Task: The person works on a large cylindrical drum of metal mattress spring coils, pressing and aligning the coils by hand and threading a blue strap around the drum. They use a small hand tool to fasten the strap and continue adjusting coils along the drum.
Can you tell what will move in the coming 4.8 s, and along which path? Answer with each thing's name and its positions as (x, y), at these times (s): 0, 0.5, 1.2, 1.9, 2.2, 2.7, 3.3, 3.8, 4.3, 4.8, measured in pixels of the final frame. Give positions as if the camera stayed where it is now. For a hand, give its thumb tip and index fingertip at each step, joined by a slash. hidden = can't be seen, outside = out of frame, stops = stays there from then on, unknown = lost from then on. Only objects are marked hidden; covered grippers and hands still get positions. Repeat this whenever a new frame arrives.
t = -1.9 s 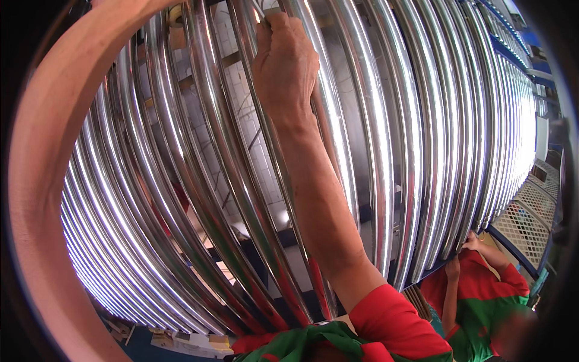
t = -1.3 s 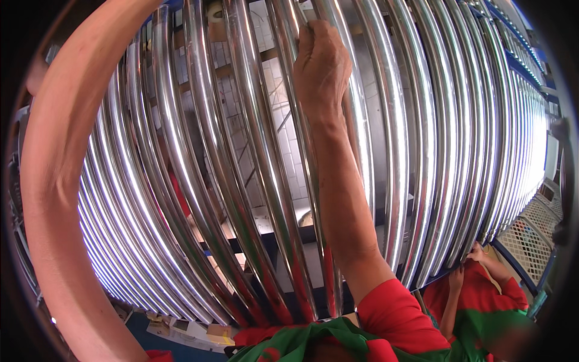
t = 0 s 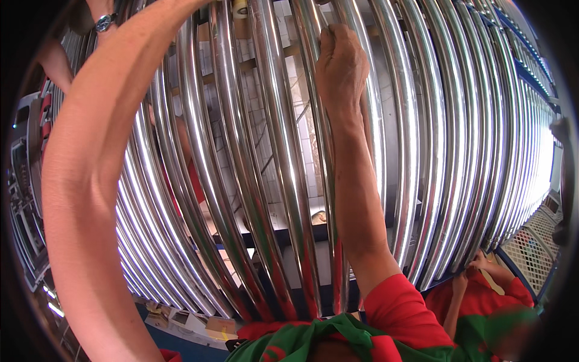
thin silver metal hex key: (320, 18) (321, 19) (322, 21) (322, 19) (320, 12) (319, 20) hidden hidden (319, 27) (350, 9)
left hand: outside outside outside/(228, 2) outside/(204, 2) (226, 2)/(217, 5) (232, 3)/(224, 1) (227, 2)/(220, 1) (225, 7)/(219, 6) (223, 10)/(219, 9) (234, 3)/outside
right hand: (325, 31)/(327, 33) (326, 32)/(329, 33) (325, 33)/(328, 32) (327, 34)/(328, 34) (322, 26)/(325, 26) (326, 27)/(328, 28) (328, 21)/(330, 23) (331, 20)/(332, 24) (324, 19)/(327, 20) (344, 28)/(346, 18)

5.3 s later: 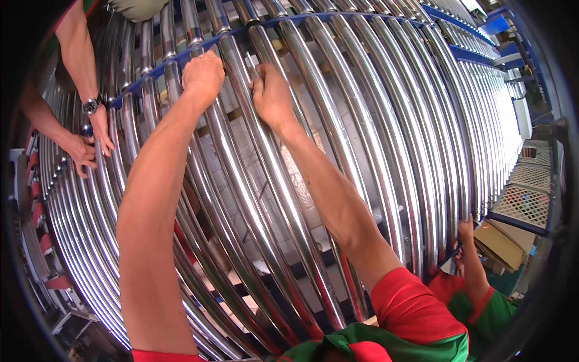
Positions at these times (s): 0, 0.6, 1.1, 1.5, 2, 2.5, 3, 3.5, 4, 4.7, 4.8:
green-handled hand tool: hidden (216, 41) (261, 21) hidden hidden hidden hidden hidden hidden hidden hidden
thin silver metal hex key: (252, 65) (259, 64) (319, 48) (320, 50) (319, 49) (317, 49) (316, 51) (340, 39) hidden hidden hidden
left hand: (211, 64)/(207, 62) (218, 46)/(209, 28) (258, 36)/(262, 24) (271, 43)/(266, 43) (274, 33)/(266, 34) (278, 40)/(269, 39) (263, 41)/(256, 41) (264, 47)/(262, 42) (260, 45)/(257, 40) (271, 43)/(265, 40) (267, 47)/(259, 45)
right hand: (256, 78)/(258, 69) (263, 74)/(265, 72) (308, 60)/(303, 57) (310, 60)/(304, 58) (309, 59)/(303, 58) (310, 50)/(303, 51) (310, 54)/(300, 56) (327, 42)/(318, 46) (292, 24)/(294, 16) stops

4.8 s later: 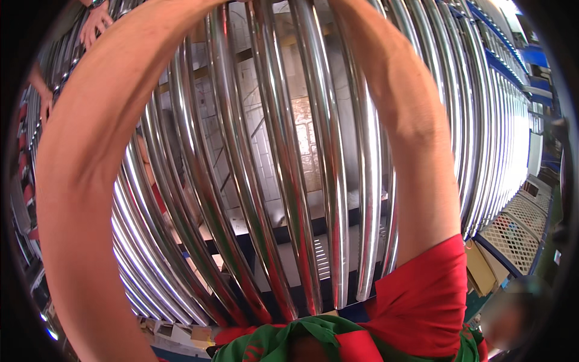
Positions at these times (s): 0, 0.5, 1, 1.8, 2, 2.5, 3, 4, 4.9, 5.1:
green-handled hand tool: hidden hidden hidden hidden hidden outside outside outside outside (181, 0)
left hand: outside outside outside outside outside outside outside outside (174, 7)/outside (173, 11)/outside

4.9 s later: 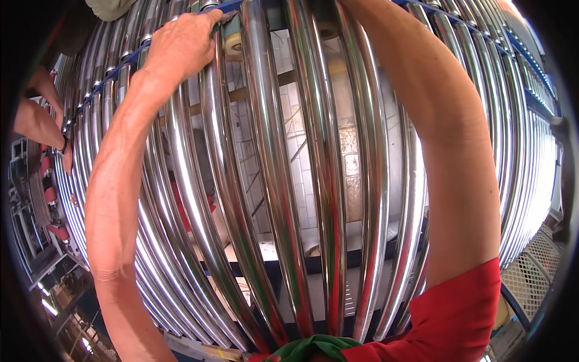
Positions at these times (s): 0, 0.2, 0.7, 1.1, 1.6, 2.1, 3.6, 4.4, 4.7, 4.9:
left hand: (204, 37)/(215, 15) (203, 42)/(208, 20) (210, 39)/(210, 24) (213, 29)/(218, 10) (214, 44)/(215, 27) (218, 43)/(225, 26) (216, 55)/(212, 37) (229, 44)/(225, 34) (234, 40)/(229, 30) (225, 39)/(224, 27)
right hand: outside outside outside outside outside outside outside (272, 7)/(273, 4) (276, 0)/(286, 2) outside

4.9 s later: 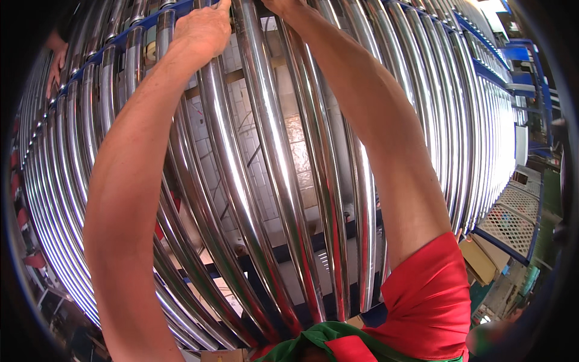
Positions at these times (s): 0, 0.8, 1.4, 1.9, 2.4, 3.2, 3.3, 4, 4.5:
green-handled hand tool: hidden hidden hidden (218, 8) (195, 10) (180, 4) (184, 3) hidden hidden
left hand: (218, 21)/(215, 11) (208, 31)/(215, 8) (196, 30)/(203, 12) (200, 31)/(207, 11) (184, 17)/outside (167, 11)/outside (169, 9)/outside (203, 31)/(201, 6) (210, 22)/(209, 15)
right hand: outside outside outside (260, 0)/outside outside outside outside outside outside

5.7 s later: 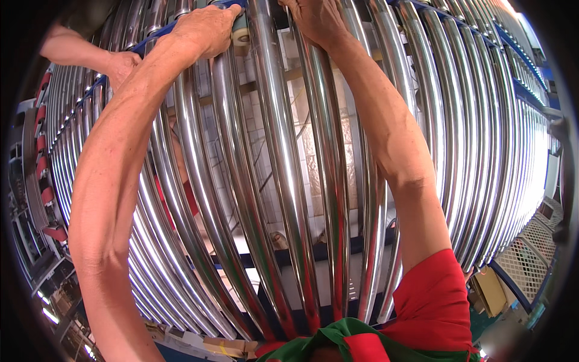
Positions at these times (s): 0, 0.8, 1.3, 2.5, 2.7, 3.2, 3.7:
green-handled hand tool: hidden (215, 21) (229, 13) (242, 13) hidden hidden hidden
left hand: (218, 30)/(229, 15) (213, 32)/(211, 13) (222, 28)/(227, 15) (238, 22)/outside (283, 12)/outside (323, 14)/(307, 9) (314, 20)/(302, 7)

